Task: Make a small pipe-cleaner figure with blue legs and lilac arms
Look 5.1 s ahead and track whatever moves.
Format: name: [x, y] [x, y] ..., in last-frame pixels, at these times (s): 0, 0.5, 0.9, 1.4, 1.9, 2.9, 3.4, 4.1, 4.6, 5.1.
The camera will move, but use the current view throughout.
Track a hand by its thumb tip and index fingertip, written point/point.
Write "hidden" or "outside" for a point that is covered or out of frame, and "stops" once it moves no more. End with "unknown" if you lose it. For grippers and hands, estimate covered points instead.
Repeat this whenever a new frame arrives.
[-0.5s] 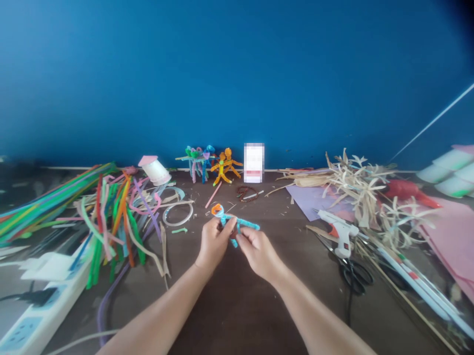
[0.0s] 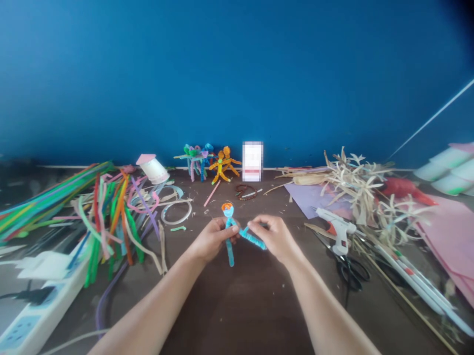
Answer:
left hand: [240, 227]/[239, 231] [234, 217]/[235, 223] [240, 223]/[240, 227] [241, 224]/[242, 228] [240, 222]/[240, 231] [235, 221]/[238, 223] [240, 226]/[238, 233] [235, 218]/[235, 225] [236, 222]/[238, 224] [239, 222]/[239, 228]
right hand: [248, 223]/[250, 233] [238, 230]/[237, 241] [249, 226]/[247, 236] [247, 221]/[250, 233] [249, 223]/[254, 230] [242, 230]/[236, 233] [251, 224]/[247, 229] [243, 222]/[246, 228] [237, 228]/[239, 231] [249, 224]/[245, 218]

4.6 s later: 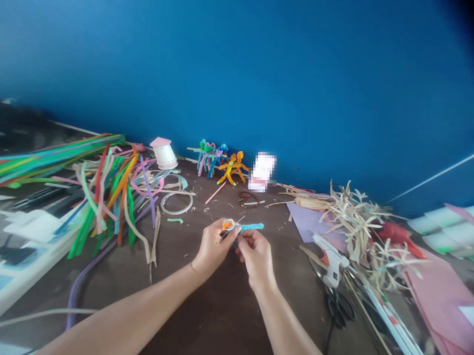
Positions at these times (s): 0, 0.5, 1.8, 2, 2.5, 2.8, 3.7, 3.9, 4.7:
blue pipe-cleaner figure with orange head: [236, 228] [234, 232] [232, 229] [233, 232] [235, 237] [235, 237] [238, 231] [239, 232] [240, 239]
left hand: [239, 228]/[239, 230] [241, 230]/[240, 235] [242, 228]/[240, 234] [243, 231]/[240, 236] [242, 236]/[243, 242] [242, 237]/[248, 239] [240, 224]/[244, 227] [241, 225]/[245, 228] [245, 238]/[244, 241]
right hand: [237, 234]/[239, 238] [251, 233]/[248, 226] [248, 235]/[243, 230] [248, 237]/[245, 233] [244, 239]/[244, 239] [241, 239]/[242, 242] [239, 237]/[238, 244] [238, 238]/[237, 246] [252, 233]/[248, 237]

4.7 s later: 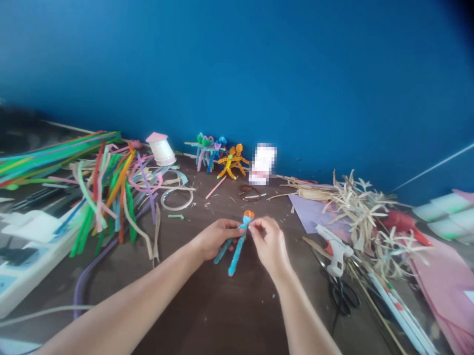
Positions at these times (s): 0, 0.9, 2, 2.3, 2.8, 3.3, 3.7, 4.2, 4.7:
blue pipe-cleaner figure with orange head: [242, 233] [243, 232] [240, 225] [236, 222] [243, 222] [259, 213] [252, 219] [248, 222] [241, 226]
lilac pipe cleaner: [149, 185] [149, 185] [149, 185] [149, 185] [149, 185] [149, 185] [149, 185] [145, 184] [124, 158]
left hand: [247, 231]/[246, 234] [244, 222]/[242, 232] [242, 219]/[244, 220] [237, 214]/[243, 214] [241, 215]/[249, 215] [228, 209]/[223, 198] [247, 226]/[252, 222] [142, 175]/[141, 178] [125, 146]/[133, 158]
right hand: [254, 226]/[250, 230] [251, 225]/[248, 229] [258, 219]/[257, 228] [243, 228]/[243, 243] [238, 230]/[236, 235] [252, 220]/[252, 226] [250, 225]/[248, 227] [247, 227]/[245, 227] [248, 227]/[245, 223]

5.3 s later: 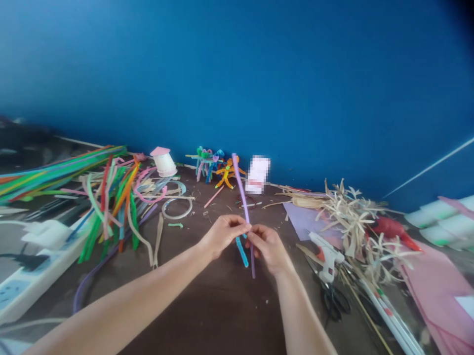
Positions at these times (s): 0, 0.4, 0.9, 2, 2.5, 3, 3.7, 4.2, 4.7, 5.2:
blue pipe-cleaner figure with orange head: [239, 244] [240, 234] [241, 240] [238, 237] [236, 244] [236, 246] [236, 241] [234, 235] stops
lilac pipe cleaner: [245, 210] [293, 205] [282, 192] [285, 214] [285, 215] [276, 204] [284, 231] [289, 234] [295, 249] [298, 250]
left hand: [251, 224]/[249, 229] [235, 231]/[239, 217] [237, 240]/[235, 231] [236, 236]/[236, 235] [236, 242]/[235, 240] [236, 248]/[238, 238] [234, 235]/[235, 228] [235, 229]/[236, 232] stops
right hand: [248, 232]/[247, 237] [283, 217]/[283, 214] [258, 227]/[257, 229] [247, 230]/[248, 226] [244, 234]/[244, 229] [240, 236]/[241, 234] [244, 232]/[246, 231] [245, 229]/[246, 229] [245, 230]/[245, 230] [242, 231]/[242, 232]

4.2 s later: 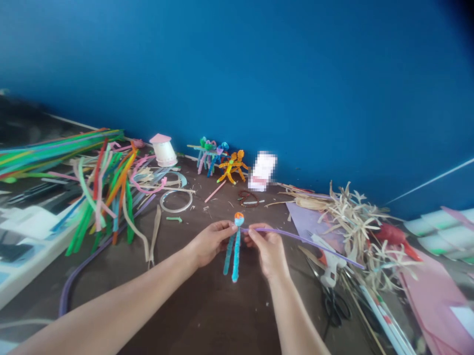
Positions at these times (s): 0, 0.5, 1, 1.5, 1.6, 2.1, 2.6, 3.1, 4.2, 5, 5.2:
blue pipe-cleaner figure with orange head: [237, 235] [236, 234] [235, 234] [234, 231] [233, 231] [234, 229] [229, 225] [226, 223] [227, 224] stops
lilac pipe cleaner: [298, 238] [303, 254] [307, 256] [299, 256] [297, 259] [298, 253] [276, 240] [276, 235] [285, 257] [288, 255] [289, 257]
white hot glue gun: [331, 258] [331, 258] [331, 258] [331, 258] [331, 258] [331, 258] [331, 258] [330, 259] [264, 246] [258, 241] [258, 243]
left hand: [239, 228]/[239, 231] [238, 229]/[241, 231] [237, 229]/[237, 230] [235, 228]/[235, 229] [234, 226]/[233, 228] [235, 225]/[233, 227] [231, 223]/[229, 221] [226, 219]/[227, 217] [227, 220]/[226, 221] stops
right hand: [249, 229]/[250, 228] [249, 230]/[249, 229] [246, 231]/[245, 232] [244, 231]/[243, 232] [243, 231]/[240, 232] [247, 228]/[246, 230] [258, 223]/[241, 231] [331, 264]/[335, 273] [257, 253]/[251, 255] [250, 249]/[246, 250] [249, 252]/[246, 253]

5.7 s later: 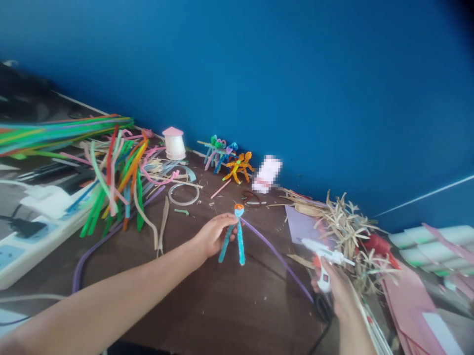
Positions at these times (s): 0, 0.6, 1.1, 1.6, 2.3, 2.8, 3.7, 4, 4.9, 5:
blue pipe-cleaner figure with orange head: [238, 225] [241, 229] [243, 234] [243, 234] [241, 231] [241, 236] [247, 263] [246, 265] [243, 235] [242, 233]
lilac pipe cleaner: [279, 255] [258, 240] [253, 237] [253, 237] [249, 237] [248, 242] [252, 243] [252, 244] [255, 234] [253, 235]
left hand: [238, 221]/[235, 220] [242, 226]/[238, 226] [246, 230]/[241, 230] [247, 229]/[242, 231] [245, 226]/[240, 229] [241, 230]/[241, 232] [250, 260]/[251, 262] [247, 263]/[252, 265] [248, 230]/[243, 233] [247, 227]/[242, 232]
right hand: [316, 257]/[315, 261] [261, 244]/[259, 235] [253, 238]/[248, 237] [254, 239]/[250, 237] [250, 239]/[245, 240] [247, 245]/[242, 244] [257, 237]/[255, 239] [256, 238]/[253, 242] [261, 235]/[261, 240] [259, 238]/[259, 243]

